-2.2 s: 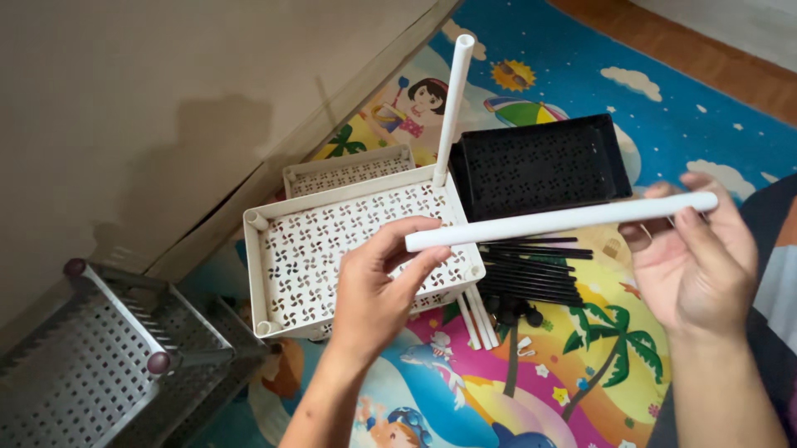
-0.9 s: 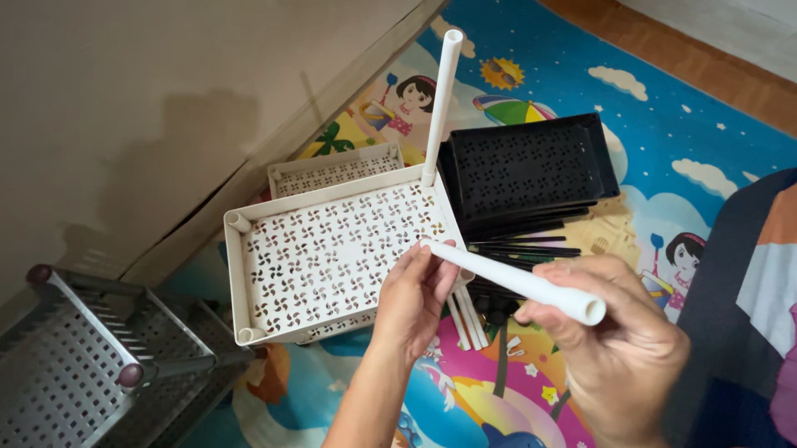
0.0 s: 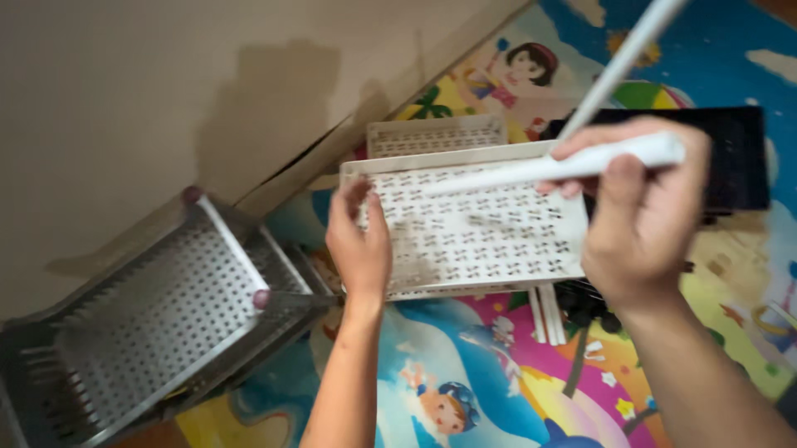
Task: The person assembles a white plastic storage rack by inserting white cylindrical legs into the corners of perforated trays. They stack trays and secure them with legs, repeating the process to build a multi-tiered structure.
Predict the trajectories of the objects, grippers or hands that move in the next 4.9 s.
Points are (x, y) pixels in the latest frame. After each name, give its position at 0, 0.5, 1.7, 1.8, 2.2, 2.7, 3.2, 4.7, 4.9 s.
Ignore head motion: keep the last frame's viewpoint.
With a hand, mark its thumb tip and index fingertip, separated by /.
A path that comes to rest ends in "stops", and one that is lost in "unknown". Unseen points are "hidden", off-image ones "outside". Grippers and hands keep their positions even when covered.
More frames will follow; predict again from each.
white plastic tube leg: (554, 168) (405, 113) (350, 51) (324, 69) (260, 122) stops
white plastic tube leg: hidden hidden hidden hidden hidden (522, 295) (517, 303) (631, 311) (777, 290)
left hand: (377, 199)/(366, 183) (341, 176)/(346, 154) (343, 177)/(340, 153) (342, 179)/(341, 160) (394, 225)/(394, 213) (511, 335)/(505, 323) (506, 348)/(499, 346) (531, 293)/(525, 270) (533, 284)/(539, 269)
right hand: (617, 162)/(619, 155) (347, 81)/(360, 81) (281, 49)/(300, 74) (279, 72)/(282, 66) (620, 255)/(620, 246) (521, 355)/(525, 349) (517, 363)/(517, 362) (739, 351)/(718, 323) outside

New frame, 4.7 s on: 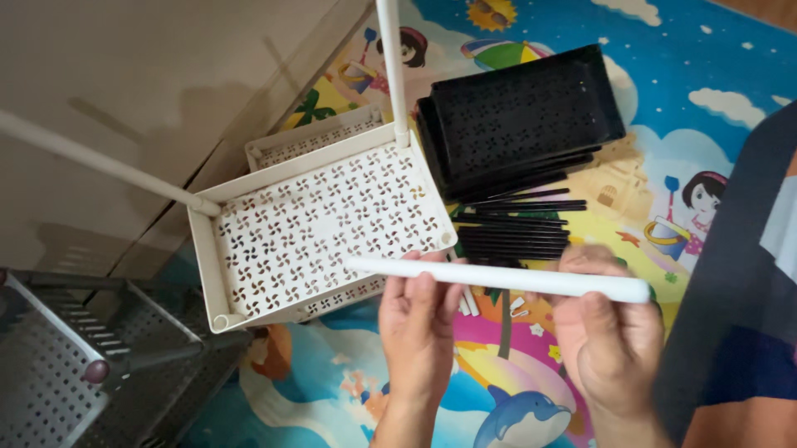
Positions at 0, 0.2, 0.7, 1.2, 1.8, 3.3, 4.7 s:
white plastic tube leg: (498, 276) (581, 242) (542, 207) (465, 181) (474, 186) (492, 246) (492, 246)
white plastic tube leg: hidden hidden hidden hidden hidden (579, 313) (370, 317)
left hand: (422, 276)/(419, 250) (418, 267)/(427, 248) (454, 256)/(442, 224) (452, 247)/(443, 232) (451, 252)/(439, 232) (497, 260)/(486, 232) (259, 373)/(244, 356)
right hand: (594, 293)/(576, 267) outside/(716, 248) (674, 189)/(562, 186) (520, 115)/(492, 194) (489, 204)/(469, 197) (685, 362)/(671, 349) (475, 296)/(421, 335)

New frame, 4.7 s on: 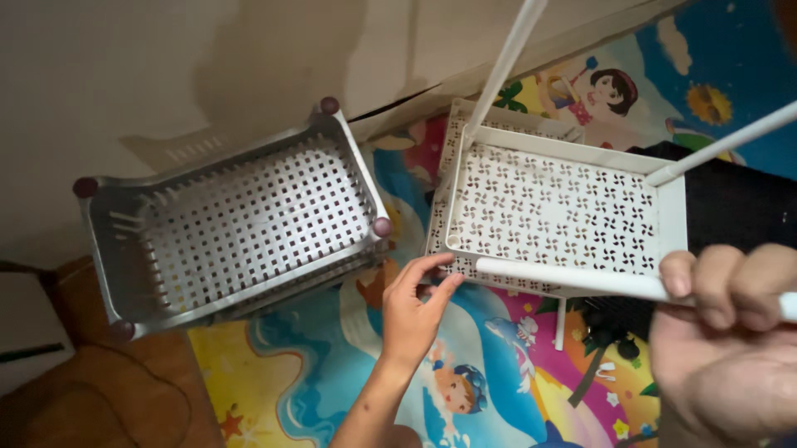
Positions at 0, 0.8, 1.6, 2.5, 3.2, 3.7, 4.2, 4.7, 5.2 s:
white plastic tube leg: (623, 284) (510, 221) hidden (347, 168) stops
white perforated tray: (523, 124) (523, 124) (523, 124) (523, 124) (523, 124) (523, 124) (497, 165) (709, 120) outside
white tiered plastic rack: (558, 209) (558, 209) (558, 209) (543, 205) (532, 193) stops
left hand: (459, 278)/(450, 257) (445, 258)/(443, 235) (444, 258)/(437, 232) (410, 217)/(411, 211) (433, 250)/(409, 228) (519, 357)/(521, 323) (482, 365)/(490, 341) (474, 354)/(484, 327) (638, 317)/(626, 303)
right hand: outside/(761, 314) (571, 184)/(527, 230) (513, 168)/(477, 186) (631, 273)/(624, 251) (631, 275)/(618, 258) (582, 238)/(575, 233) (527, 204)/(524, 205) (699, 198)/(737, 179) outside

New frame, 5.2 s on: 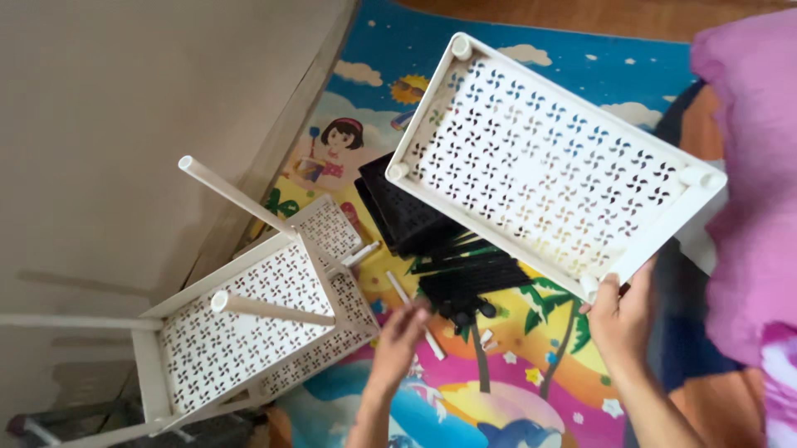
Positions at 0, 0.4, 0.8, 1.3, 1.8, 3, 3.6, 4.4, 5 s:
white perforated tray: (542, 172) (556, 287) outside outside outside outside (139, 359) (164, 356) (164, 360)
left hand: (423, 316)/(423, 301) (328, 399)/(320, 335) outside outside outside outside outside outside outside
right hand: (611, 276)/(651, 232) (706, 394)/(712, 345) outside outside outside (350, 358)/(355, 300) (246, 299)/(262, 259) (270, 286)/(287, 257) (261, 297)/(275, 264)

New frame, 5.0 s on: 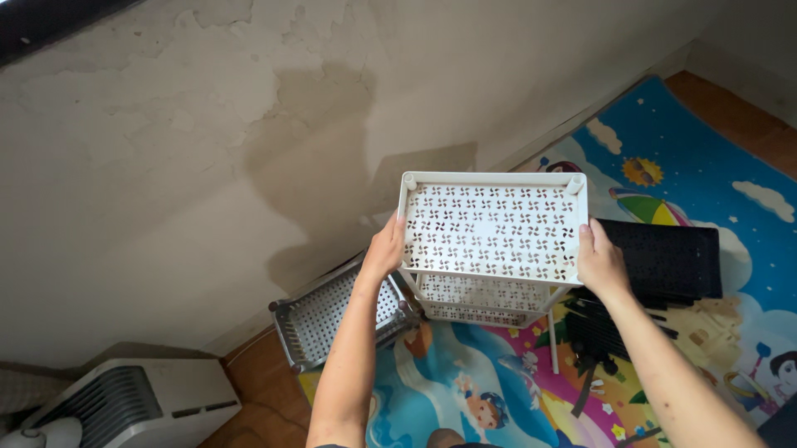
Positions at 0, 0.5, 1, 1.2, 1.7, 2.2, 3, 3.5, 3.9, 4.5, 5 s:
left hand: (400, 218)/(401, 205) (403, 222)/(401, 206) (406, 227)/(399, 209) (404, 223)/(399, 211) (406, 228)/(407, 232) (404, 228)/(407, 239) (406, 232)/(404, 237) (406, 234)/(402, 238) (407, 224)/(408, 247) (412, 229)/(402, 249) (414, 233)/(406, 252)
right hand: (584, 226)/(584, 216) (583, 229)/(583, 219) (580, 229)/(581, 218) (581, 230)/(585, 218) (580, 231)/(583, 219) (571, 233)/(576, 219) (573, 236)/(575, 222) stops

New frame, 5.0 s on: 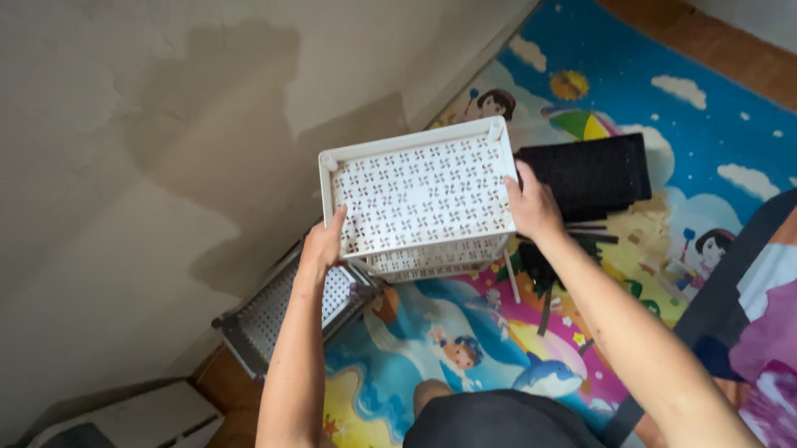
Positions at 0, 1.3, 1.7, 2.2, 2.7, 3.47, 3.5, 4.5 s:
white tiered plastic rack: (430, 261) (430, 261) (430, 261) (430, 261) (430, 261) (430, 261) (430, 261) (441, 277)
left hand: (342, 206)/(342, 227) (329, 189)/(334, 214) (328, 192)/(332, 222) (328, 194)/(332, 219) (326, 194)/(333, 221) (328, 189)/(335, 206) (328, 188)/(335, 204) (381, 246)/(321, 239)
right hand: (507, 178)/(512, 162) (505, 175)/(506, 186) (503, 177)/(503, 186) (500, 169)/(501, 187) (495, 179)/(501, 186) (508, 185)/(509, 195) (509, 188)/(510, 198) (507, 181)/(511, 163)

